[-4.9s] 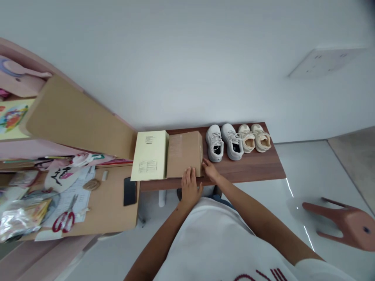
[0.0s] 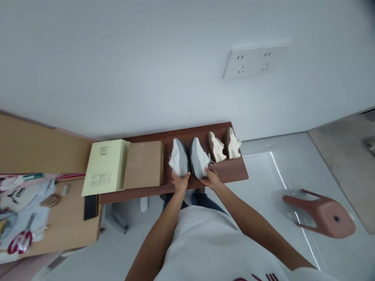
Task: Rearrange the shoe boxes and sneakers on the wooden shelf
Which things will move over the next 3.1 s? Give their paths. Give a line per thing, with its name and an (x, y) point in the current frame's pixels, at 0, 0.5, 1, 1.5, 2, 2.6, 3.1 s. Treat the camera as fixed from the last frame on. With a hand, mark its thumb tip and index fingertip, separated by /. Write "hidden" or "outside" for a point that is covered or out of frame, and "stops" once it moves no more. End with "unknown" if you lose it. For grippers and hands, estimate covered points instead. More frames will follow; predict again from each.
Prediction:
pale yellow shoe box: (106, 167) (106, 167) (106, 167) (106, 167) (106, 169) (104, 168) (94, 169)
right hand: (204, 167)/(207, 169) (223, 163)/(224, 165) (201, 175)/(204, 171) (125, 193)/(122, 191) (123, 189)/(123, 177) (109, 187)/(114, 180) (102, 193)/(113, 180)

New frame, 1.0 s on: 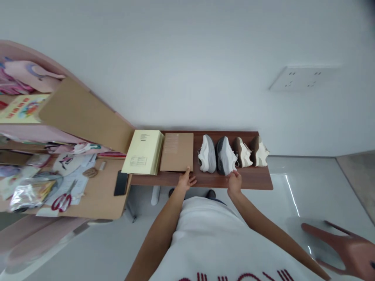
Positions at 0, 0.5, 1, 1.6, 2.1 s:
pale yellow shoe box: (144, 152) (144, 152) (144, 153) (142, 152) (136, 151)
left hand: (190, 168)/(187, 172) (122, 178)/(127, 180) (127, 164)/(132, 165) (124, 164)/(132, 165) (125, 168)/(120, 165)
right hand: (229, 174)/(231, 171) (160, 176)/(158, 174) (157, 173)/(157, 163) (146, 169)/(149, 164) (140, 173)/(148, 164)

